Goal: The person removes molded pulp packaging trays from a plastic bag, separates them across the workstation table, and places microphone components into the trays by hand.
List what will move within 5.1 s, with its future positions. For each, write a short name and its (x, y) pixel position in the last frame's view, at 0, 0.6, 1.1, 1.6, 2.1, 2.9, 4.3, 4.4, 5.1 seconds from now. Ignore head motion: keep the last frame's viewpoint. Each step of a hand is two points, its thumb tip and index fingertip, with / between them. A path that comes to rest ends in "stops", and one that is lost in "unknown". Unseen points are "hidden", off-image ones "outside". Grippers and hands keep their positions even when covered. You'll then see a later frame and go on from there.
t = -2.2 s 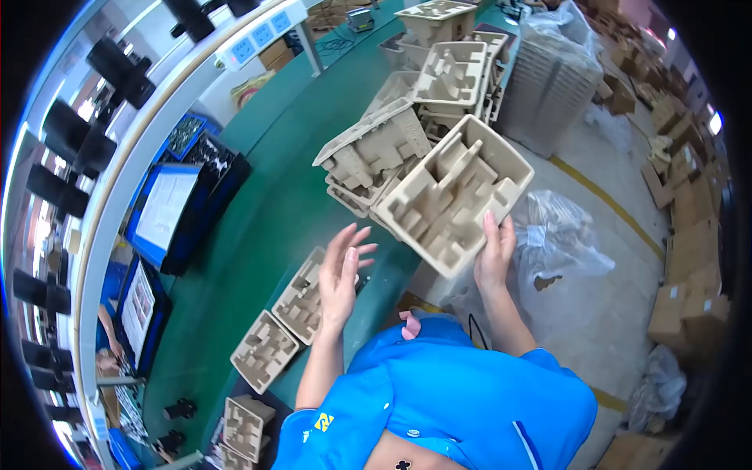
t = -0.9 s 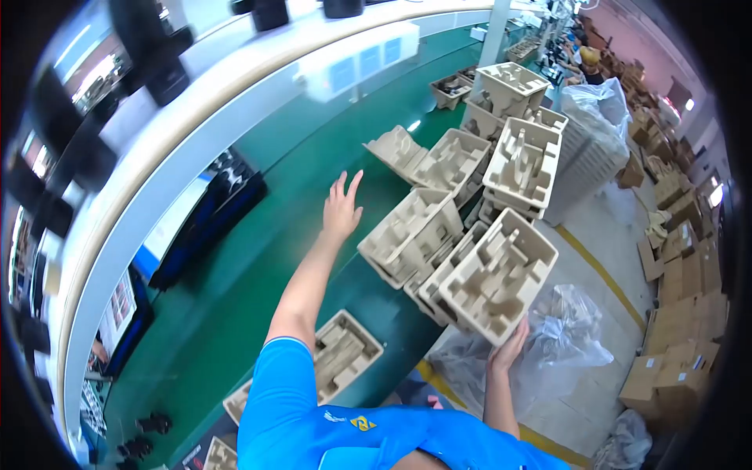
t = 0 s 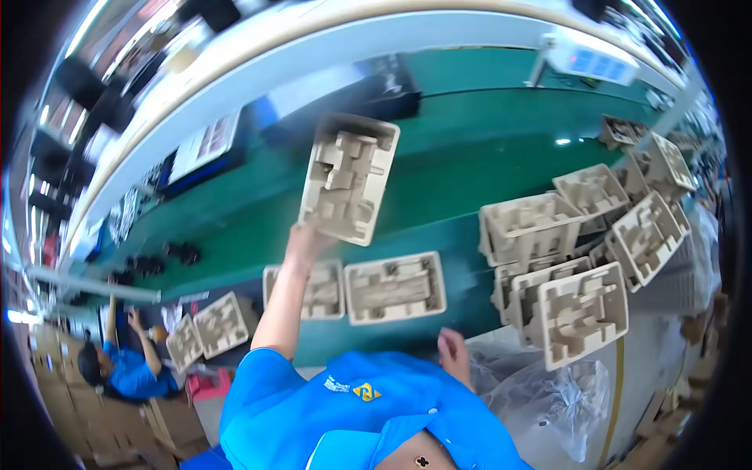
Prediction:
beige molded pulp tray: (349, 179) (248, 313) (266, 356) (275, 344) (273, 337) (265, 352) stops
black microphone with shock mount: (182, 253) (182, 253) (182, 253) (182, 253) (184, 243) (293, 353) (338, 346) (338, 347) (321, 367)
left hand: (321, 218)/(325, 217) (247, 349)/(253, 343) (237, 334)/(249, 328) (224, 306)/(219, 295) (182, 234)/(170, 235) (259, 326)/(296, 315) (318, 369)/(290, 337) (315, 365)/(290, 330) (279, 340)/(305, 318)
right hand: (440, 342)/(442, 335) (288, 297)/(298, 273) (359, 316)/(346, 296) (313, 340)/(303, 320) (302, 336)/(289, 321) (278, 351)/(302, 288) (359, 366)/(385, 308) (358, 370)/(382, 313) (326, 409)/(329, 373)

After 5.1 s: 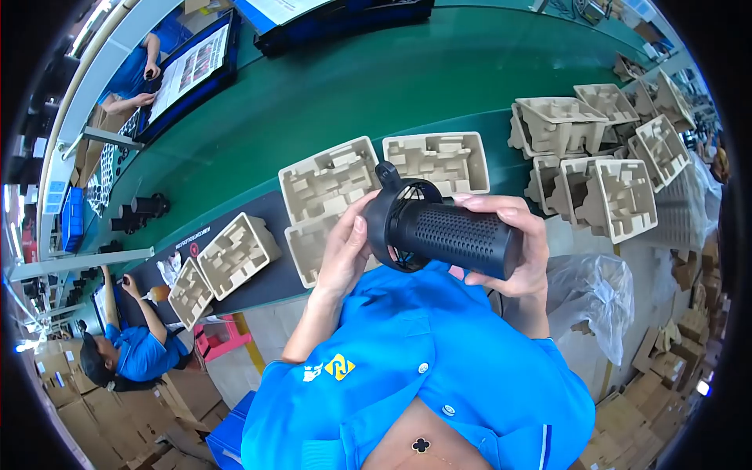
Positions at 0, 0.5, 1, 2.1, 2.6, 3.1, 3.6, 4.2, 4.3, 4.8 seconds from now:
beige molded pulp tray: (330, 180) (330, 180) (330, 180) (330, 180) (322, 176) (313, 171) (323, 171) (340, 160) stops
beige molded pulp tray: (436, 163) (436, 163) (436, 163) (436, 164) (433, 98) (452, 63) (480, 61) stops
black microphone with shock mount: (439, 233) (417, 201) (426, 207) (426, 171) (423, 104) (446, 65) (473, 59) stops
black microphone with shock mount: (150, 206) (150, 206) (150, 206) (150, 206) (150, 206) (150, 206) (150, 206) (281, 143) (312, 163) (401, 177)
left hand: (357, 219)/(377, 194) (355, 231)/(338, 178) (380, 232)/(360, 171) (336, 214)/(321, 192) unknown
right hand: (460, 290)/(495, 212) (459, 235)/(475, 173) (469, 209)/(462, 177) (438, 188)/(438, 168) (455, 110)/(446, 106) (473, 77)/(464, 59) (380, 170)/(382, 151) (233, 157)/(216, 130) (215, 195)/(203, 138) (391, 241)/(391, 124)

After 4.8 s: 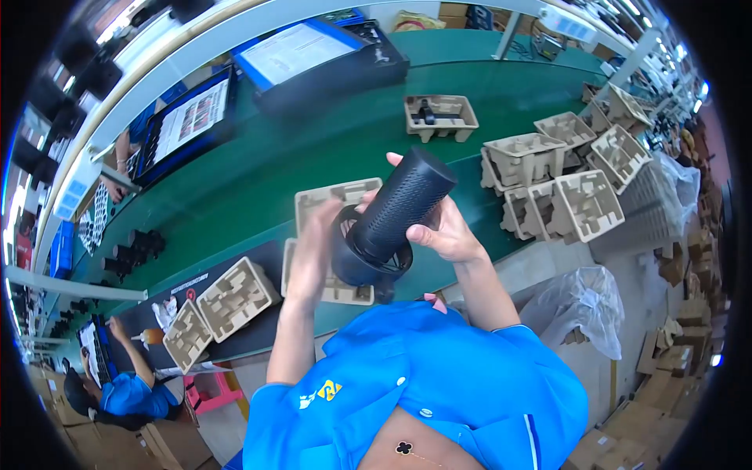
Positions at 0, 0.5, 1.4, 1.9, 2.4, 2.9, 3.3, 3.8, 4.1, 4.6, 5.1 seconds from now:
beige molded pulp tray: (335, 206) (335, 206) (335, 206) (335, 206) (335, 206) (335, 206) (339, 209) (344, 175) (372, 136) (419, 137) (436, 110)
beige molded pulp tray: (441, 116) (441, 116) (441, 116) (441, 116) (441, 116) (441, 116) (441, 116) (441, 116) (466, 112) (483, 122) (492, 105)
beige molded pulp tray: (328, 274) (328, 274) (328, 274) (328, 274) (328, 274) (328, 274) (328, 274) (328, 274) (328, 274) (328, 274) (333, 227)
black microphone with shock mount: (434, 114) (434, 114) (434, 114) (434, 114) (434, 114) (434, 114) (434, 114) (434, 114) (461, 113) (474, 109) (486, 105)
black microphone with shock mount: (391, 219) (405, 223) (379, 231) (380, 224) (378, 223) (345, 200) (330, 214) (342, 179) (371, 140) (403, 124) (430, 111)
left hand: (315, 218)/(330, 197) (358, 261)/(357, 235) (346, 267)/(319, 216) (339, 253)/(306, 204) (363, 254)/(325, 195) (286, 248)/(268, 240) (287, 232)/(273, 228) (308, 182)/(302, 183) (341, 138)/(336, 142) (381, 117)/(374, 117) (302, 206)/(295, 208)
right hand: (402, 235)/(392, 158) (449, 226)/(422, 159) (414, 237)/(414, 194) (406, 230)/(416, 193) (397, 220)/(397, 187) (362, 218)/(360, 187) (347, 217)/(342, 195) (437, 150)/(448, 154) (449, 110)/(471, 125) (461, 114)/(482, 123) (368, 238)/(381, 229)

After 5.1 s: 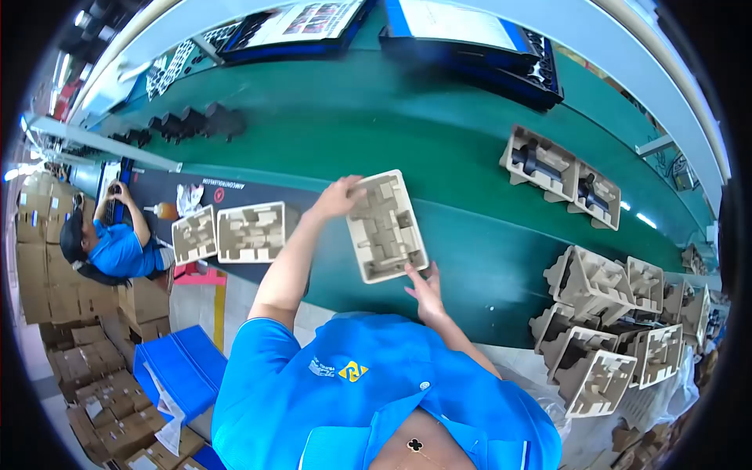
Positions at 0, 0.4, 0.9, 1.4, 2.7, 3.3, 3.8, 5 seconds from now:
beige molded pulp tray: (385, 227) (423, 257) (413, 266) (385, 263) stops
black microphone with shock mount: (223, 120) (223, 120) (224, 115) (271, 166) (467, 314) (445, 326) (425, 349) (412, 302)
left hand: (367, 191)/(360, 184) (263, 167)/(245, 152) (230, 106)/(215, 102) (248, 148)/(247, 93) (389, 330)/(407, 292) (373, 333)/(394, 265) (356, 281)/(398, 273) (382, 342)/(382, 306)
right hand: (409, 267)/(428, 258) (450, 250)/(460, 235) (442, 274)/(455, 268) (287, 206)/(289, 162) (514, 362)/(538, 268) (435, 394)/(517, 316) (411, 407)/(454, 395) (430, 301)/(452, 284)

